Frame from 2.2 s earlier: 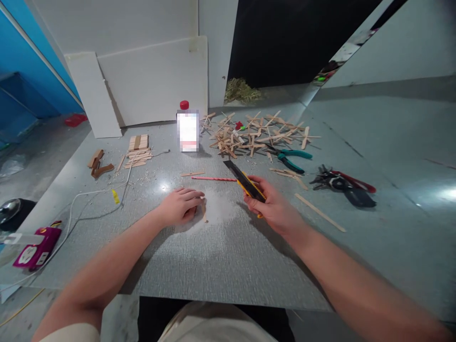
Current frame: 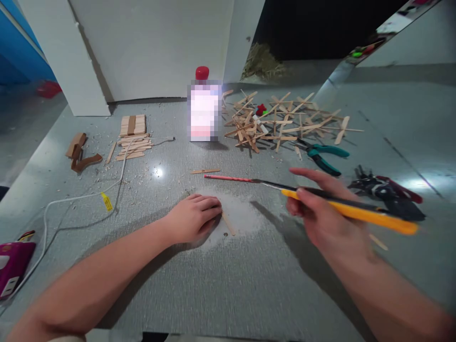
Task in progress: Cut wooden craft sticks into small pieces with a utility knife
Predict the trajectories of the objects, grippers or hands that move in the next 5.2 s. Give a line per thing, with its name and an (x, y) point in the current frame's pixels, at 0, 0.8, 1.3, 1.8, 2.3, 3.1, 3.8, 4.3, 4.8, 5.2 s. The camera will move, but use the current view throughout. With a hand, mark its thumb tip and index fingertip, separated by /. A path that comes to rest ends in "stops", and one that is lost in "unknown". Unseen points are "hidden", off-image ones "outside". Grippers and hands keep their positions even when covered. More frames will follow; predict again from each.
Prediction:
yellow and black utility knife: (331, 203) (302, 217) (285, 224) (275, 235) (275, 237) (278, 231) (287, 233) (295, 225) (294, 229) (294, 231)

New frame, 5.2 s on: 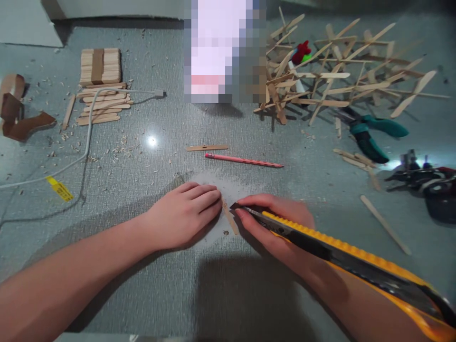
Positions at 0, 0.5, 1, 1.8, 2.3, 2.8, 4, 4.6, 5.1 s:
yellow and black utility knife: (328, 251) (309, 252) (303, 255) (300, 259) (292, 268) (291, 272) (296, 266) (289, 272) (301, 268)
left hand: (213, 218)/(222, 205) (215, 217)/(224, 204) (216, 217)/(224, 205) (219, 220)/(218, 210) (221, 221)/(218, 215) (220, 222)/(219, 215) (223, 225)/(220, 217) (226, 224)/(220, 212) (228, 229)/(221, 216)
right hand: (238, 211)/(238, 210) (232, 210)/(232, 214) (231, 211)/(231, 215) (231, 213)/(229, 218) (231, 218)/(231, 224) (234, 222)/(232, 229) (233, 217)/(232, 222) (232, 223)/(232, 231) (234, 219)/(234, 223)

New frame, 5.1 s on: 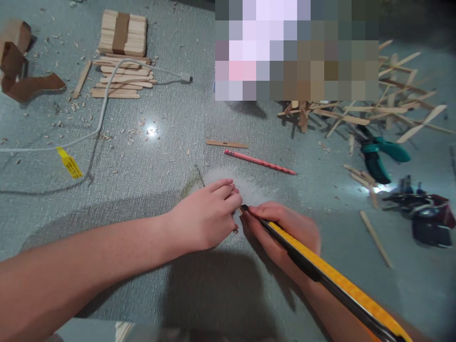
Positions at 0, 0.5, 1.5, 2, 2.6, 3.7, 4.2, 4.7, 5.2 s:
yellow and black utility knife: (321, 272) (313, 270) (305, 273) (306, 279) (319, 271) (324, 268) (328, 264) (327, 264) (322, 269)
left hand: (237, 227)/(231, 213) (237, 224)/(231, 212) (237, 220)/(231, 213) (238, 219)/(231, 212) (239, 223)/(230, 211) (233, 217)/(229, 210) (235, 218)/(230, 210) (233, 210)/(229, 206) (231, 203)/(228, 207)
right hand: (248, 217)/(250, 221) (246, 216)/(247, 220) (244, 215)/(245, 221) (245, 219)/(247, 227) (246, 223)/(246, 217) (261, 220)/(253, 219) (263, 221)/(257, 217) (259, 223)/(254, 222) (252, 226)/(247, 224)

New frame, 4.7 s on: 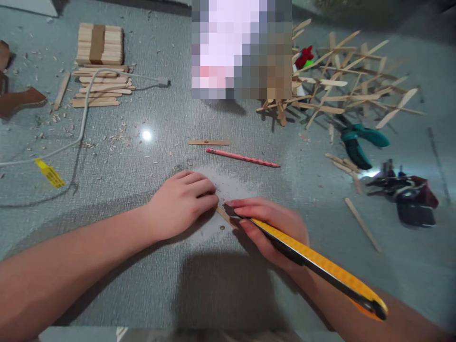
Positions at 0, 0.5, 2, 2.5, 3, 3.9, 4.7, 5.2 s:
yellow and black utility knife: (301, 252) (296, 257) (267, 261) (261, 241) (256, 223) (280, 240) (271, 238) (258, 237)
wooden craft stick: (221, 213) (218, 207) (224, 206) (222, 187) (218, 175) (246, 224) (243, 227) (237, 207)
left hand: (217, 207)/(214, 204) (215, 201)/(213, 205) (217, 199)/(213, 201) (206, 183)/(208, 186) (184, 173)/(196, 176) (209, 231)/(215, 225) (211, 235)/(219, 232) (217, 206)/(221, 210)
right hand: (241, 218)/(235, 217) (234, 222)/(228, 220) (228, 235)/(221, 221) unknown

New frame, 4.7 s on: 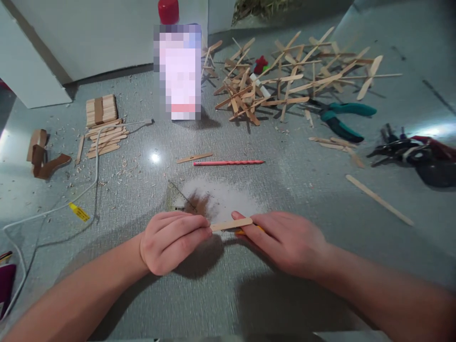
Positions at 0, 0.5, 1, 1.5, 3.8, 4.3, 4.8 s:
yellow and black utility knife: (265, 234) (252, 234) (251, 232) (251, 238) (278, 240) (274, 232) (274, 233)
wooden craft stick: (225, 226) (221, 210) (215, 211) (221, 210) hidden hidden (235, 241)
left hand: (199, 238)/(207, 234) (204, 213)/(207, 216) (206, 209)/(213, 210) (206, 216)/(213, 219) unknown
right hand: (243, 233)/(233, 219) (241, 237)/(230, 216) (240, 237)/(228, 219) (240, 243)/(228, 223) (257, 226)/(250, 231) (255, 226)/(247, 227) (253, 229)/(253, 233)

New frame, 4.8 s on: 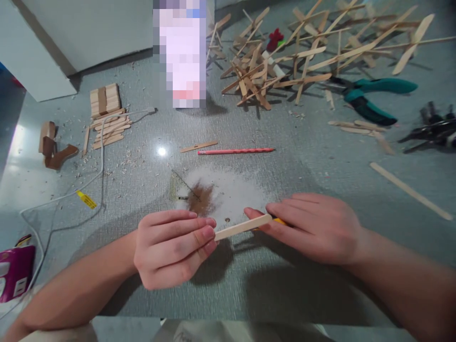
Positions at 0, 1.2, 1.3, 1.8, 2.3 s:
yellow and black utility knife: (281, 222) (298, 239) (308, 238) (291, 225) (285, 222)
wooden craft stick: (237, 229) (240, 241) (241, 243) (241, 259) (233, 253)
left hand: (212, 248)/(207, 259) (224, 251)/(212, 258) (223, 253)/(212, 259) (223, 276)/(216, 268) (213, 287)/(207, 268)
right hand: (258, 218)/(257, 223) (272, 234)/(265, 241) (278, 233)/(268, 237) (274, 220)/(259, 209) (273, 223)/(256, 207)

